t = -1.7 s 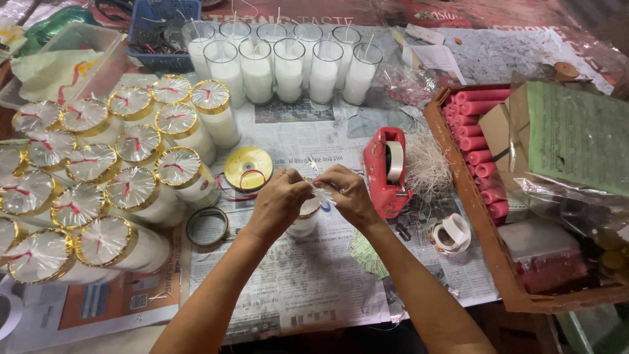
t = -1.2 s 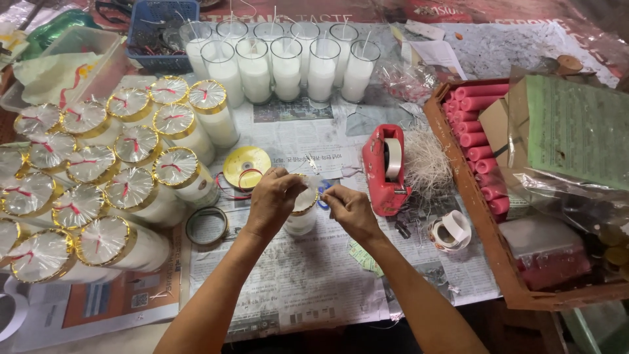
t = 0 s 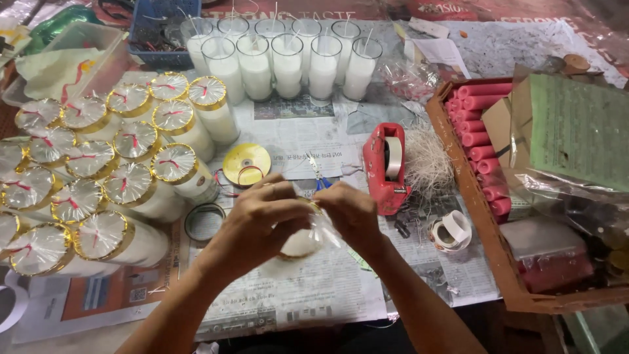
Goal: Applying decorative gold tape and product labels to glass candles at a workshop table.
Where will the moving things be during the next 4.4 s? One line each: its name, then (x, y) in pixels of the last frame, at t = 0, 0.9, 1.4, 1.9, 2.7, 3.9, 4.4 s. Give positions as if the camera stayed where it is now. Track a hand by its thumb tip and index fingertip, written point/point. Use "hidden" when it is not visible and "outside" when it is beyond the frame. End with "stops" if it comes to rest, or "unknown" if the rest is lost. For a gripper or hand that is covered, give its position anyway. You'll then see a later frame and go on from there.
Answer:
cellophane-wrapped glass candle with gold rim: (303, 234) (290, 206) (321, 199) (368, 309) (302, 207) (297, 202) (288, 212)
left hand: (312, 215)/(311, 222) (287, 183)/(289, 184) (330, 181)/(328, 186) (381, 261)/(392, 264) (298, 177)/(293, 186) (298, 178)/(291, 177) (272, 185)/(260, 194)
right hand: (312, 202)/(307, 201) (323, 171)/(319, 178) (324, 221)/(323, 218) (372, 208)/(368, 217) (312, 204)/(308, 212) (286, 224)/(286, 233) (258, 178)/(260, 180)

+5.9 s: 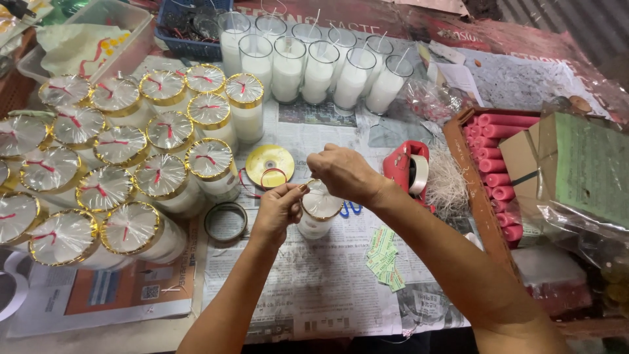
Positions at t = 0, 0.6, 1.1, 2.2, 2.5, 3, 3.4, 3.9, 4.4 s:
blue-handled scissors: (349, 205) (349, 205) (345, 191) (381, 272) (351, 239) (343, 224) (362, 195) (350, 202) (359, 203)
thin red ribbon: (268, 181) (268, 181) (268, 181) (268, 181) (268, 181) (268, 181) (268, 181) (268, 180) (282, 203)
left hand: (306, 188)/(308, 189) (324, 225)/(321, 234) (317, 210)/(317, 214) (318, 188)/(315, 192) (321, 196)/(315, 201) (315, 202)/(313, 207) (237, 288)/(235, 277) (271, 197)/(259, 184) (270, 223)/(274, 214)
right hand: (314, 172)/(319, 173) (330, 169)/(335, 171) (349, 198)/(349, 191) (392, 294)/(368, 272) (359, 250)/(331, 245) (345, 232)/(331, 229) (357, 207)/(364, 202) (347, 229)/(350, 222) (302, 258)/(294, 250)

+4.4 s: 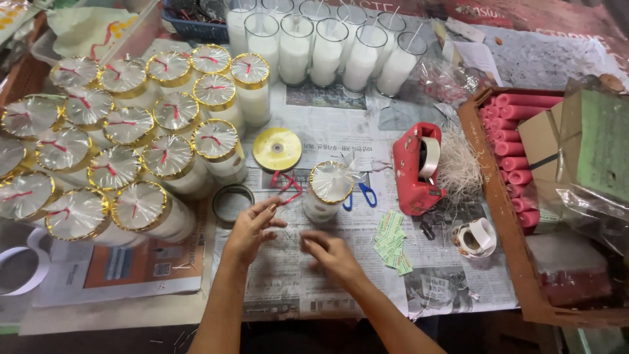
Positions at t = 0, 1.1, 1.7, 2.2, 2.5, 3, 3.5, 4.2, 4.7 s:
thin red ribbon: (285, 188) (328, 220) (340, 188) (336, 167) (330, 165) (329, 159) (329, 161) (329, 160) (320, 154)
left hand: (274, 207)/(279, 199) (308, 238)/(310, 237) (325, 186)/(322, 186) (327, 182)/(339, 185) (327, 176)/(326, 167) (321, 149)/(319, 146) (325, 181)/(325, 175) (328, 174)/(330, 170) (328, 179)/(325, 187)
right hand: (305, 242)/(298, 235) (355, 207)/(355, 204) (358, 190)/(356, 192) (337, 159)/(336, 159) (331, 168)/(329, 167) (330, 168)/(327, 170) (336, 175)/(331, 171) (332, 171)/(330, 167) (325, 156)/(321, 155)

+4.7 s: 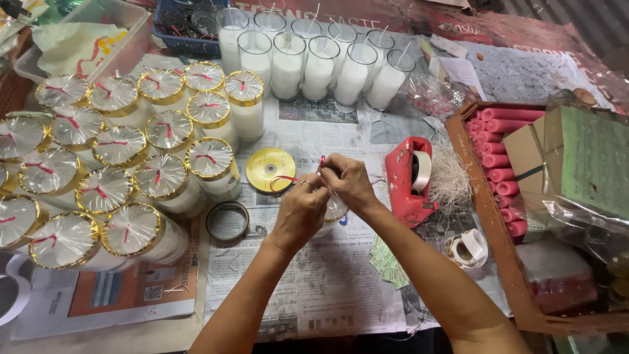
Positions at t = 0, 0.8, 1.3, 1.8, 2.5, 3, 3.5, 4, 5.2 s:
blue-handled scissors: (346, 216) (350, 214) (384, 209) (352, 245) (340, 219) (339, 213) (334, 216) (355, 223) (376, 202)
thin red ribbon: (316, 170) (335, 182) (328, 189) (324, 189) (324, 191) (324, 191) (323, 190) (291, 198) (266, 178)
left hand: (324, 194)/(322, 203) (336, 229)/(340, 167) (325, 189)/(329, 183) (318, 186)/(312, 194) (317, 187)/(317, 192) (318, 188)/(318, 192) (317, 188)/(318, 192) (282, 173)/(283, 171) (338, 185)/(338, 179)
right hand: (321, 171)/(317, 170) (342, 210)/(352, 201) (375, 220)/(376, 205) (358, 257)/(341, 250) (343, 223)/(330, 227) (343, 216)/(327, 221) (335, 219)/(324, 224) (360, 234)/(343, 224) (374, 222)/(373, 194)

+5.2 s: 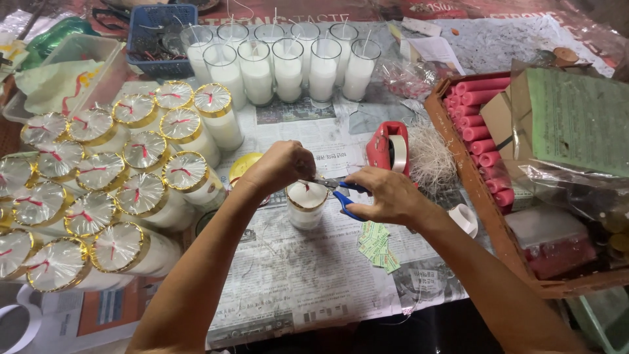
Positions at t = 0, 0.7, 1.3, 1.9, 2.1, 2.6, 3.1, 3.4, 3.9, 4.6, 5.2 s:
cellophane-wrapped glass candle with gold rim: (307, 203) (307, 203) (307, 203) (307, 203) (307, 203) (307, 203) (310, 193) (279, 139) (158, 23) (191, 56) (196, 67)
blue-handled scissors: (337, 189) (332, 188) (328, 185) (326, 182) (338, 163) (333, 193) (334, 186) stops
left hand: (313, 178)/(313, 173) (310, 172)/(307, 177) (313, 173)/(309, 176) (320, 170)/(318, 167) (311, 194)/(312, 181) (216, 290)/(219, 255) (321, 213)/(315, 160) (295, 160)/(274, 116) (154, 8)/(115, 0) (208, 76)/(173, 35) (216, 82)/(184, 42)
right hand: (346, 208)/(343, 182) (336, 204)/(332, 182) (335, 196)/(330, 176) (332, 189)/(324, 173) (344, 178)/(340, 161) (341, 202)/(342, 204) (314, 212)/(324, 193) (322, 208)/(325, 193) stops

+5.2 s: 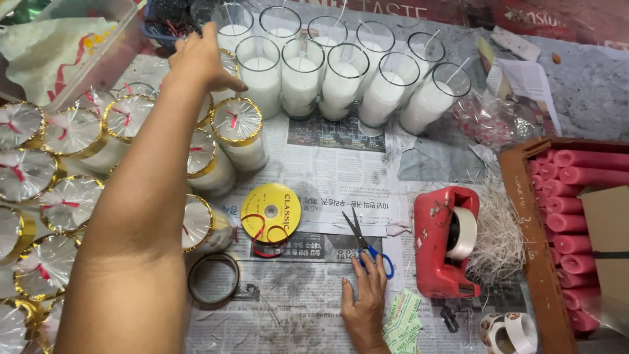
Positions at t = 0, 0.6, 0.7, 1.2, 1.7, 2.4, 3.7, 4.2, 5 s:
cellophane-wrapped glass candle with gold rim: (222, 75) (207, 76) stops
blue-handled scissors: (365, 248) (365, 248) (365, 248) (365, 248) (364, 254) (393, 301) (377, 322) (387, 314) (370, 263)
unwrapped white glass candle: (260, 75) (264, 75) (262, 64) (301, 158) (331, 284) (337, 297) stops
left hand: (246, 89)/(214, 29) (247, 69)/(250, 66) (251, 64)/(250, 52) (272, 150)/(249, 136) (324, 292)/(329, 288) (334, 282)/(335, 281) (348, 280)/(344, 284) (349, 281)/(344, 284) outside
right hand: (348, 280)/(353, 257) (347, 280)/(350, 259) (347, 279)/(351, 259) (356, 278)/(357, 259) (368, 261)/(377, 246) (391, 317)/(393, 291) (384, 341)/(386, 314) (400, 336)/(396, 310) (373, 271)/(378, 269)

